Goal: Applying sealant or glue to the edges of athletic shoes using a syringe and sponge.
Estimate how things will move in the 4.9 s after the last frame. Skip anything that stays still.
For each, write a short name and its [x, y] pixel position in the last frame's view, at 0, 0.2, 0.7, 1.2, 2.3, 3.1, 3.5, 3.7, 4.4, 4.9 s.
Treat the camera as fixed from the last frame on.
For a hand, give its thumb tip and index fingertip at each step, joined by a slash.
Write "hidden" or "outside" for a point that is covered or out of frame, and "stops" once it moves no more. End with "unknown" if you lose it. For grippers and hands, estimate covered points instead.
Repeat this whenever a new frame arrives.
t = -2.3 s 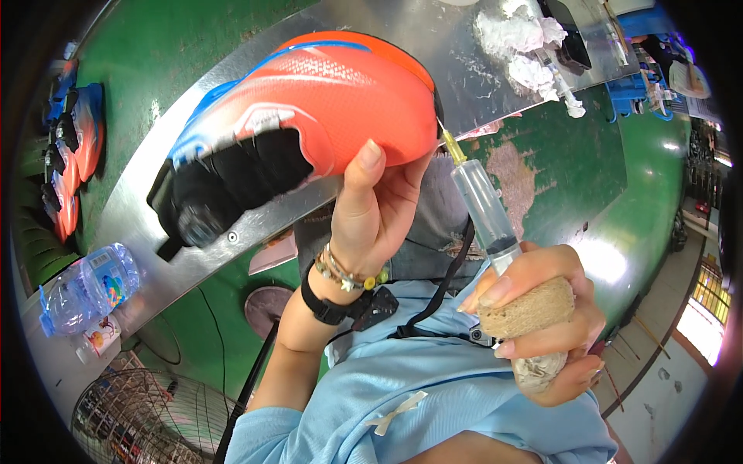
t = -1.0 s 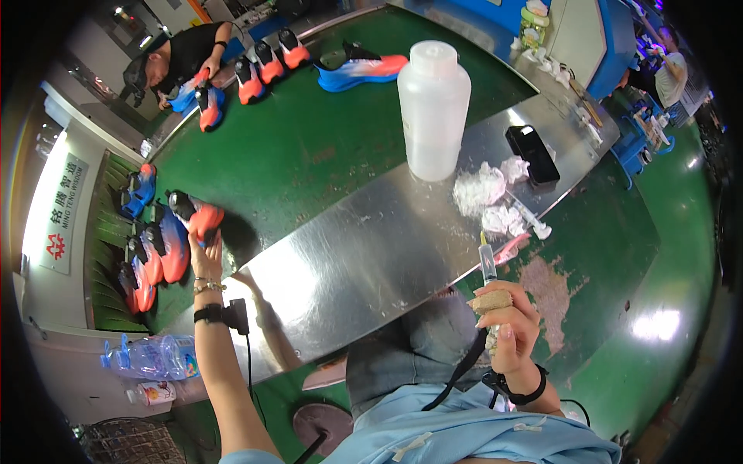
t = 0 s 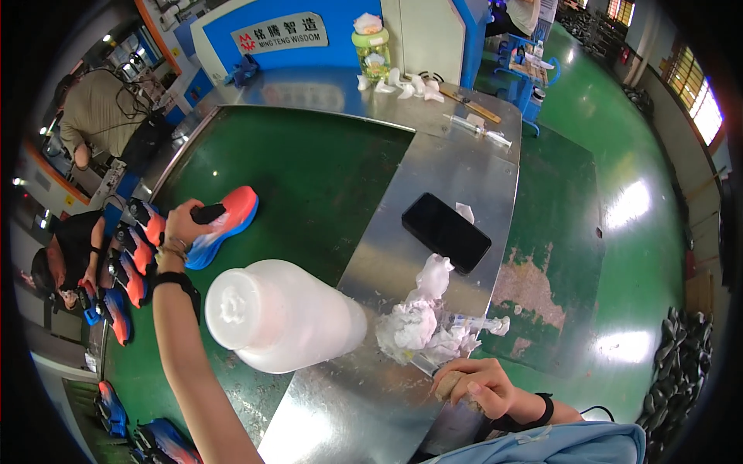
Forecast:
coral and blue athletic shoe: [221, 225] [211, 240] outside outside outside outside outside outside outside outside
clear syringe with yellow needle: [425, 365] [419, 368] [431, 387] [426, 382] outside outside outside outside outside outside
tan sponge: [450, 385] [436, 389] [436, 403] [442, 392] outside outside outside outside outside outside
left hand: [211, 230]/[202, 206] [212, 252]/[199, 231] [260, 440]/[230, 443] [226, 395]/[229, 382] outside outside outside outside outside outside
right hand: [468, 387]/[459, 403] [453, 390]/[447, 404] [437, 420]/[435, 417] [457, 395]/[439, 396] unknown

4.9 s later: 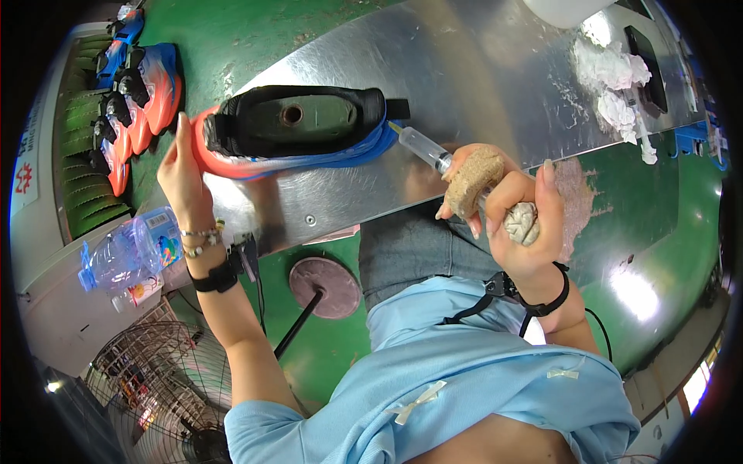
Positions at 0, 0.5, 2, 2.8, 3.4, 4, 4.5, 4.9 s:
coral and blue athletic shoe: [294, 131] [328, 189] [389, 186] [417, 155] [410, 87] [176, 28] [166, 55] [166, 55]
clear syringe with yellow needle: [427, 150] [415, 155] [556, 267] [562, 220] [573, 194] [633, 141] [617, 89] [616, 111]
tan sponge: [474, 182] [464, 177] [600, 328] [593, 307] [585, 284] [628, 179] [629, 128] [623, 125]
left hand: [179, 127]/[193, 125] [303, 283]/[307, 260] [438, 227]/[462, 163] [457, 120]/[474, 93] [438, 90]/[460, 80] [240, 10]/outside outside outside
right hand: [557, 168]/[503, 228] [543, 158]/[494, 218] [680, 336]/[581, 384] [661, 368]/[553, 364] [610, 351]/[544, 324] [643, 217]/[596, 215] [652, 153]/[612, 154] [646, 144]/[615, 156]

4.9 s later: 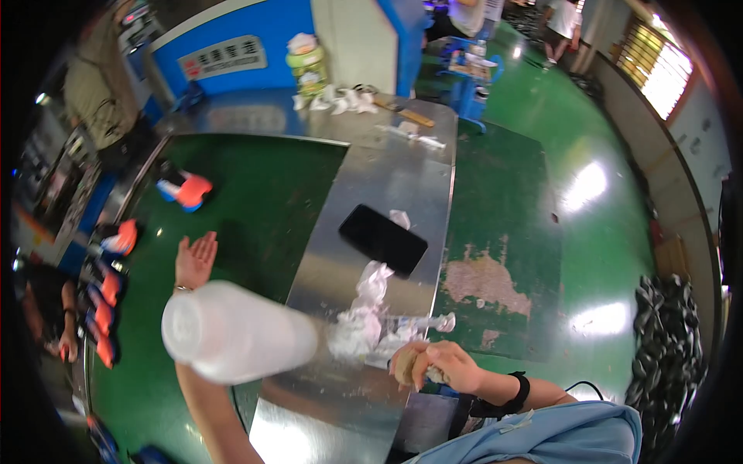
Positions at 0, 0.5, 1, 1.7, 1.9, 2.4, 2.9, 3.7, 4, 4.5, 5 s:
coral and blue athletic shoe: [183, 188] [186, 184] [224, 422] outside hidden outside outside outside outside outside outside
clear syringe with yellow needle: [392, 365] [385, 356] [375, 384] [356, 428] outside outside outside outside outside [354, 462] [338, 462]
tan sponge: [406, 364] [398, 357] [412, 384] [400, 429] outside outside outside outside [398, 463] [385, 459] [365, 458]
left hand: [188, 242]/[206, 236] [219, 256]/[227, 253] [224, 451]/[232, 440] outside outside outside outside outside outside/[184, 461] outside/[202, 463] outside
right hand: [432, 348]/[423, 385] [422, 343]/[418, 380] [423, 392]/[419, 403] [438, 417]/[418, 434] outside outside outside [392, 447]/outside [405, 440]/[417, 463] [405, 435]/outside [387, 433]/[394, 461]

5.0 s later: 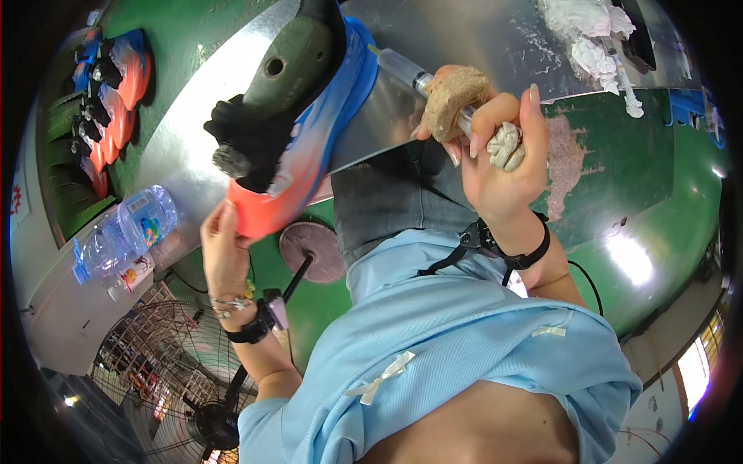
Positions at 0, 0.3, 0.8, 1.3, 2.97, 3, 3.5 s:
coral and blue athletic shoe: [296, 116] [323, 136] [335, 134] [353, 113] [358, 19] [362, 17] [164, 3]
clear syringe with yellow needle: [407, 72] [407, 95] [421, 144] [532, 191] [534, 141] [536, 140] [626, 89]
tan sponge: [454, 101] [457, 121] [474, 173] [590, 256] [549, 226] [549, 225] [622, 132]
left hand: [231, 203]/[245, 193] [319, 238]/[319, 205] [348, 233]/[347, 191] [426, 179]/[448, 114] [459, 14]/[481, 27] [460, 14]/[482, 28] [159, 14]/[181, 3]
right hand: [535, 97]/[488, 142] [542, 109]/[482, 159] [561, 158]/[506, 215] [648, 271]/[587, 316] [595, 282]/[530, 264] [593, 280]/[528, 262] [628, 167]/[596, 146]

